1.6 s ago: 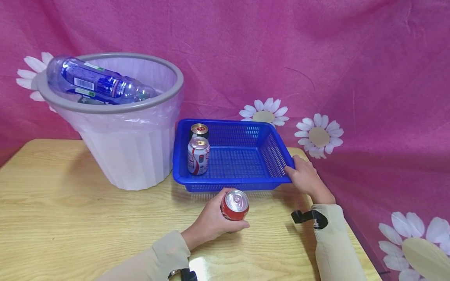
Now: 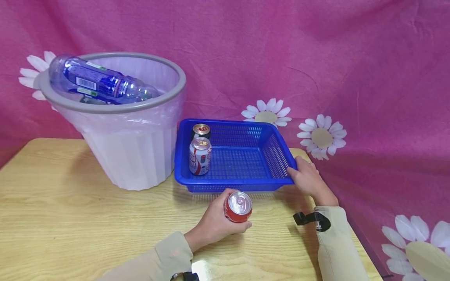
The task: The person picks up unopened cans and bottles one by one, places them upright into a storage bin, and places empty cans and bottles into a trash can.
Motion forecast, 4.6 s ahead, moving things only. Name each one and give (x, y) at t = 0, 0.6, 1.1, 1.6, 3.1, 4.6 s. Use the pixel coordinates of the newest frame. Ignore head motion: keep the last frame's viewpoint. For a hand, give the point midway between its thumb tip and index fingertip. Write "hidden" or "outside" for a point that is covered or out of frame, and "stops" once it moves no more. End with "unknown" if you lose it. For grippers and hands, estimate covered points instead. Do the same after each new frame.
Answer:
red soda can: (238, 208) (241, 205) (239, 193) (240, 183) (213, 148) (211, 154)
left hand: (249, 207) (253, 203) (252, 192) (252, 184) (225, 147) (222, 154)

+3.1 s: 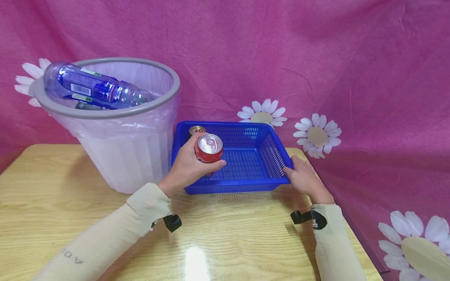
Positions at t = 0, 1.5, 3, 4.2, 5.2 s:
red soda can: (209, 150) (208, 155) (211, 161) (211, 165) (209, 167)
left hand: (221, 148) (219, 156) (220, 162) stops

